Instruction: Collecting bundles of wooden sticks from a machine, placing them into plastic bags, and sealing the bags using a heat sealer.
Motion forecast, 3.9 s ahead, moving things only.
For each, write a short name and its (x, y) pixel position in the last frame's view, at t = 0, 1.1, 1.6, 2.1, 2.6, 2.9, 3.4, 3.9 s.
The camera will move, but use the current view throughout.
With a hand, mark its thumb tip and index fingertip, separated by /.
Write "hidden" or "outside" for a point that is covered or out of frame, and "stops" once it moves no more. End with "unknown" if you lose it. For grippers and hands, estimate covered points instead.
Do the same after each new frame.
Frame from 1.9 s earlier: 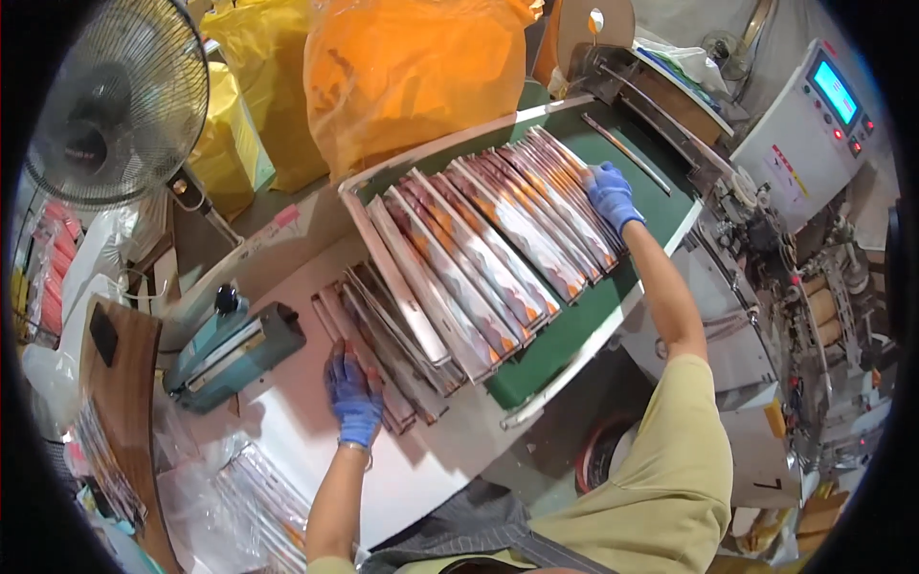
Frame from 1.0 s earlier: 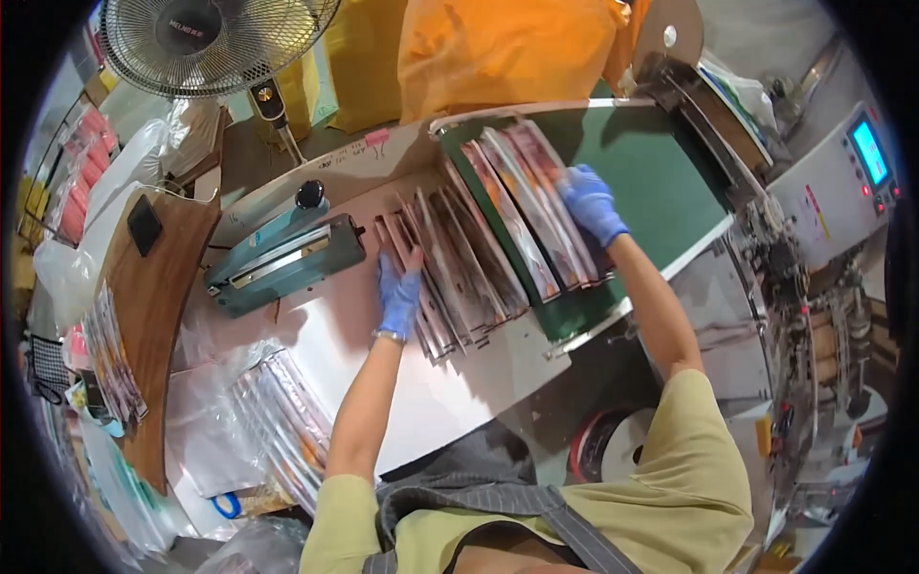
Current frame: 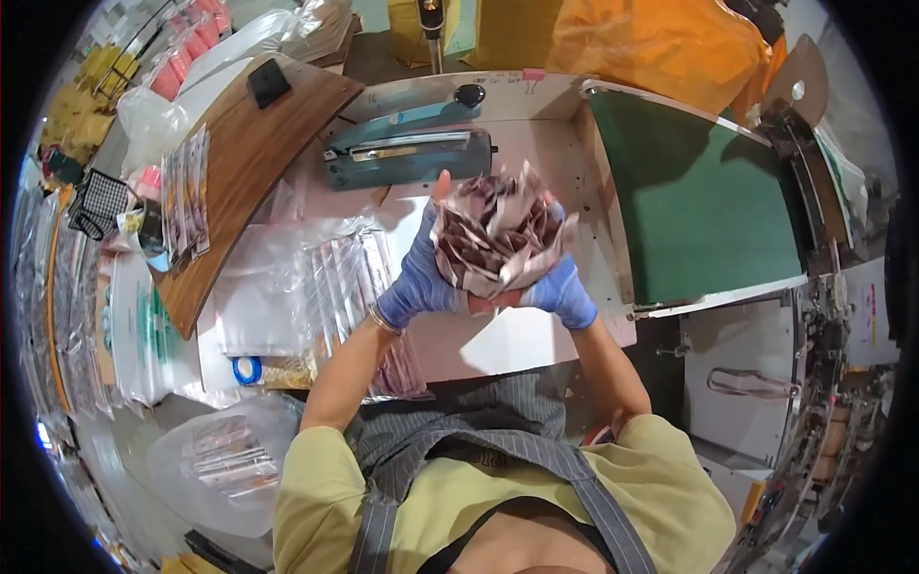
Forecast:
bundle of wrapped sticks: (500, 234) (426, 395) (491, 369) (472, 248) (493, 238) (485, 250) (410, 247) (325, 313)
small clear plastic bag: (263, 291) (294, 317) (490, 359) (475, 269) (497, 227) (483, 240) (411, 239) (321, 300)
sealed clear pack of wrapped sticks: (352, 301) (352, 301) (352, 301) (352, 301) (352, 301) (352, 301) (352, 301) (365, 285)
teal heat sealer with lever: (409, 148) (409, 148) (409, 148) (409, 148) (409, 148) (395, 144) (400, 147) (389, 155)
left hand: (497, 299)/(448, 170) (356, 369)/(353, 349) (457, 413)/(467, 404) (381, 197)/(388, 196) (508, 278)/(490, 214) (475, 205)/(466, 198) (384, 206)/(393, 198) (298, 270)/(306, 256)
right hand: (507, 301)/(537, 181) (354, 317)/(343, 292) (517, 394)/(513, 373) (586, 253)/(588, 240) (504, 172)/(510, 158) (447, 72)/(456, 70) (461, 113)/(459, 108) (389, 309)/(414, 267)

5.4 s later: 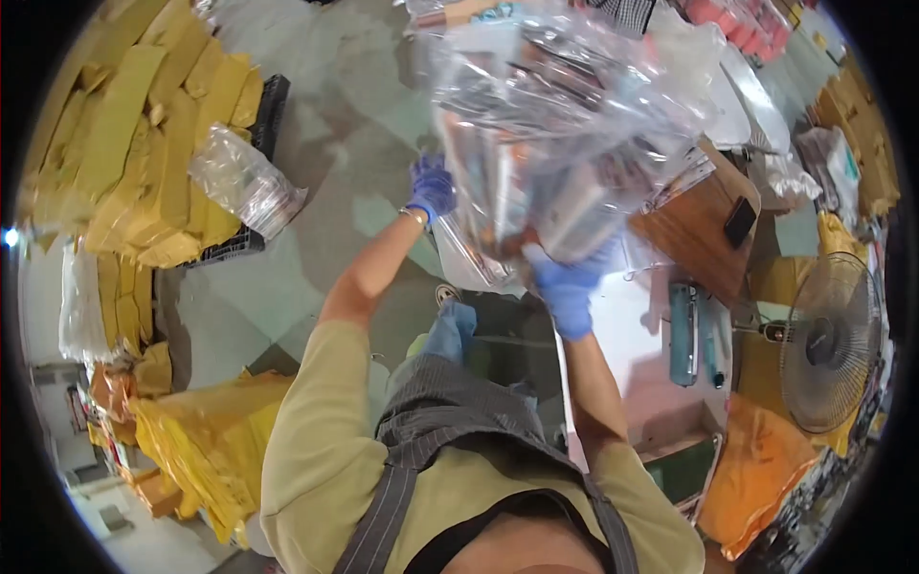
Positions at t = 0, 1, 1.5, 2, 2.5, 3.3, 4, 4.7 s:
large clear sack of stick packs: (560, 136) (475, 263) (395, 216) (372, 165) (372, 158) (364, 132) (348, 169) (367, 156)
orange and black bag stitching machine: hidden (470, 172) (470, 172) (470, 172) (470, 172) (470, 172) (439, 155) (418, 123)
left hand: (442, 186)/(440, 175) (448, 175)/(453, 166) (357, 121)/(354, 118) (319, 107)/(319, 106) (373, 115)/(388, 105) (395, 131)/(401, 132) (357, 162)/(359, 159) (384, 153)/(393, 152)
right hand: (512, 252)/(583, 210) (530, 297)/(536, 296) (448, 184)/(444, 174) (407, 132)/(405, 135) (406, 139)/(408, 135) (435, 153)/(446, 153) (430, 170)/(436, 175) (388, 146)/(408, 145)

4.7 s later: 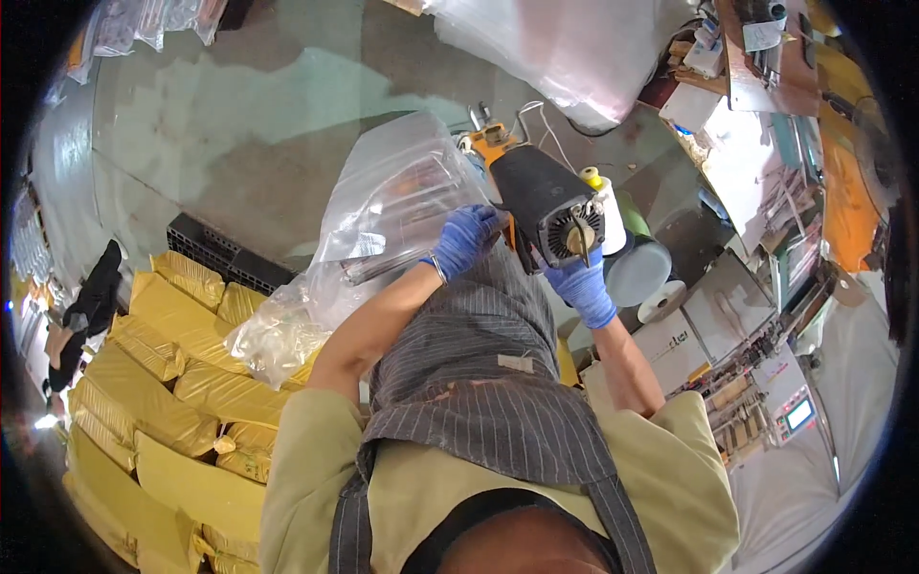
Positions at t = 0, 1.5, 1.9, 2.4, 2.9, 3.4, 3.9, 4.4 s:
large clear sack of stick packs: (399, 208) (364, 186) (313, 199) (325, 185) (395, 183) (400, 189) (398, 152) (313, 26)
orange and black bag stitching machine: (543, 198) (401, 165) (337, 185) (271, 226) (476, 251) (522, 112) stops
left hand: (495, 233)/(503, 222) (361, 203)/(364, 198) (337, 230)/(335, 215) (353, 207)/(365, 180) (345, 218)/(347, 219) (320, 245)/(315, 249) (288, 153)/(304, 159) (257, 0)/(264, 6)
right hand: (537, 251)/(550, 222) (411, 161)/(412, 138) (353, 176)/(355, 167) (285, 210)/(291, 215) (476, 285)/(484, 262) (503, 126)/(510, 123) (493, 133)/(481, 139) (403, 53)/(406, 47)

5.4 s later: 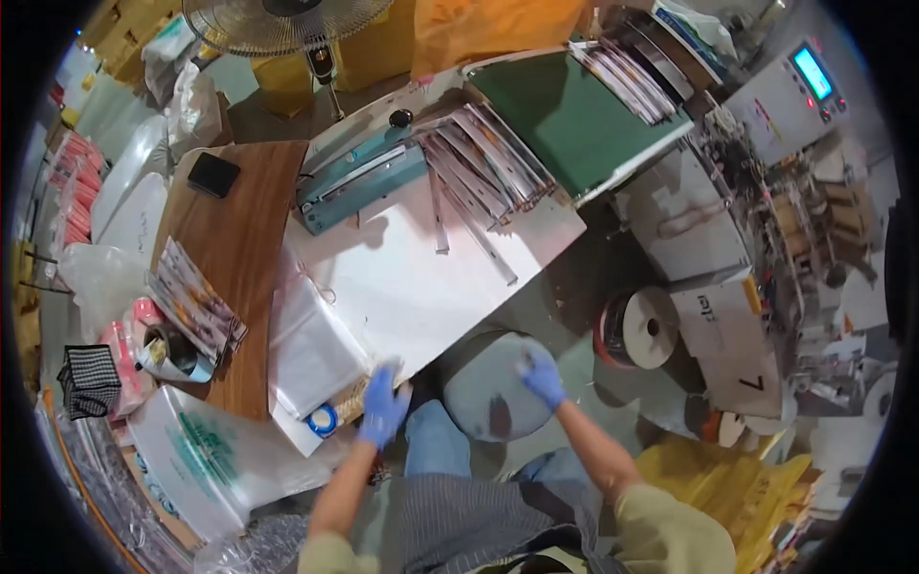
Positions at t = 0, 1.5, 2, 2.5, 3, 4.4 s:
handful of wrapped sticks: (197, 298) (197, 298) (189, 296) (182, 293) (276, 197) hidden
bundle of wrapped sticks: (485, 165) (485, 165) (477, 172) (475, 178) (467, 180) (453, 244)
left hand: (406, 384)/(398, 363) (239, 269)/(230, 263) (182, 273)/(176, 277) (174, 278)/(169, 284) (299, 215)/(300, 221) (479, 277)/(435, 218)
right hand: (517, 368)/(526, 353) (675, 220)/(668, 219) (516, 184)/(521, 163) (483, 158)/(511, 135) (474, 159)/(482, 151) (466, 278)/(448, 225)

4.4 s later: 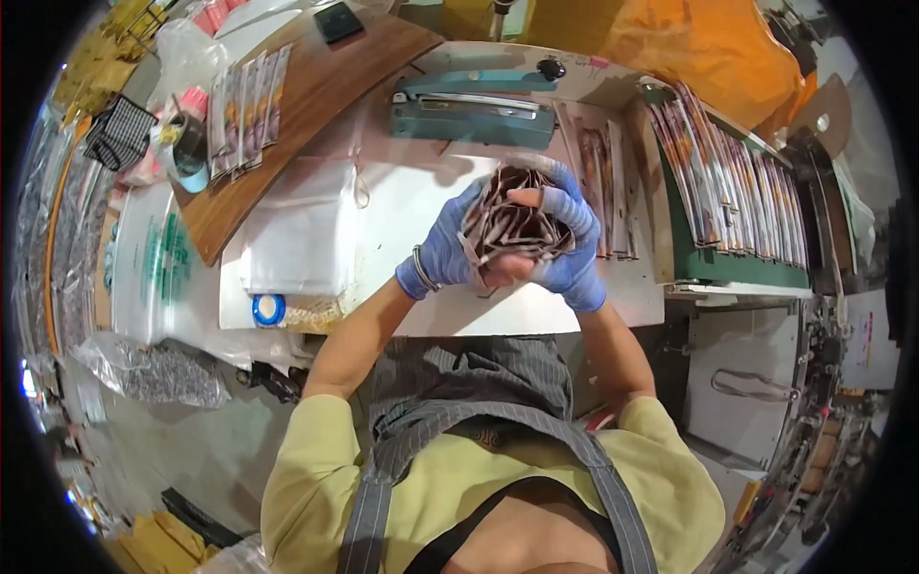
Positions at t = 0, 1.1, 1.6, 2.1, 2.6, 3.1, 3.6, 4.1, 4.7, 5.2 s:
teal heat sealer with lever: (474, 108) (474, 108) (474, 108) (474, 108) (474, 108) (474, 108) (474, 108) (446, 89) (467, 112) (474, 104)
bundle of wrapped sticks: (514, 222) (439, 352) (447, 357) (466, 371) (504, 362) (499, 254) (530, 244) (508, 197) (456, 207) (456, 200)
small clear plastic bag: (299, 230) (303, 260) (322, 218) (367, 251) (502, 337) (503, 252) (542, 222) (506, 187) (456, 207) (456, 200)
bundle of wrapped sticks: (725, 187) (725, 187) (725, 187) (725, 187) (725, 187) (725, 187) (725, 187) (725, 187) (725, 187) (590, 151)
left hand: (517, 281)/(515, 182) (381, 261)/(380, 253) (342, 260)/(341, 263) (398, 293)/(404, 253) (462, 409)/(502, 401) (431, 183)/(427, 182) (532, 303)/(516, 208) (507, 152)/(503, 153) (442, 183)/(426, 171) (547, 154)/(545, 151)
right hand: (500, 268)/(520, 182) (408, 269)/(406, 277) (406, 267)/(402, 278) (442, 270)/(435, 282) (531, 398)/(523, 386) (621, 222)/(615, 206) (577, 176)/(580, 150) (517, 27)/(521, 22) (538, 97)/(542, 88) (600, 175)/(610, 179)

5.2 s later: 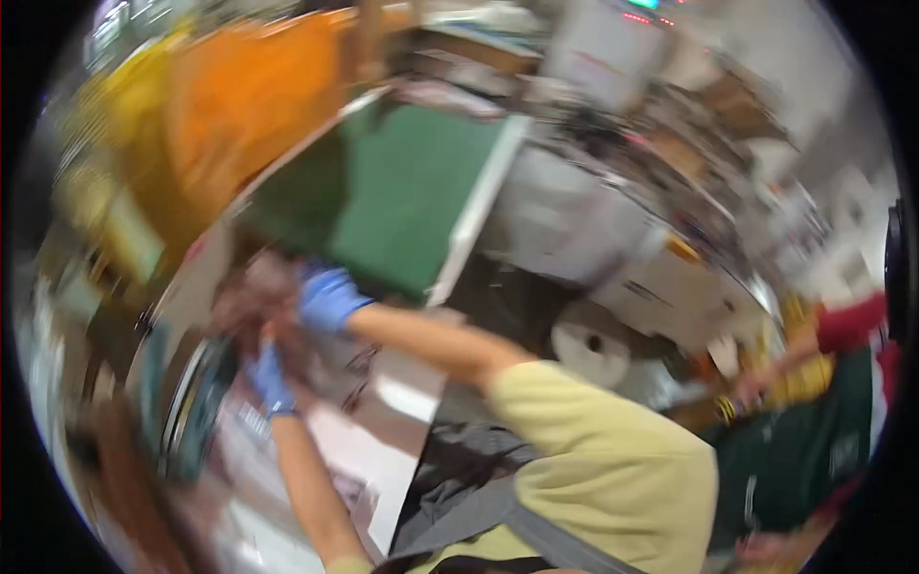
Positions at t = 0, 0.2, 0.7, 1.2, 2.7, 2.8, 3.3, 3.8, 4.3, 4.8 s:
bundle of wrapped sticks: (273, 309) (298, 325) (296, 354) (318, 379) (397, 526) (398, 516) (393, 487) (420, 453) (288, 489) (293, 474)
small clear plastic bag: outside outside outside outside outside (271, 555) outside (407, 457) (293, 489) (288, 473)
left hand: (260, 342)/(258, 338) (279, 294)/(268, 305) (310, 359)/(279, 336) (375, 431)/(244, 355) (302, 573)/outside outside (350, 541)/(332, 530) (439, 497)/(443, 499) (200, 495)/(188, 490) (337, 467)/(256, 439)
right hand: (299, 310)/(308, 298) (301, 271)/(317, 248) (310, 347)/(298, 338) (377, 430)/(288, 331) (302, 534)/(308, 534) (304, 514)/(310, 515) (281, 474)/(285, 488) (277, 411)/(263, 402) (293, 377)/(295, 378) (250, 429)/(239, 422)

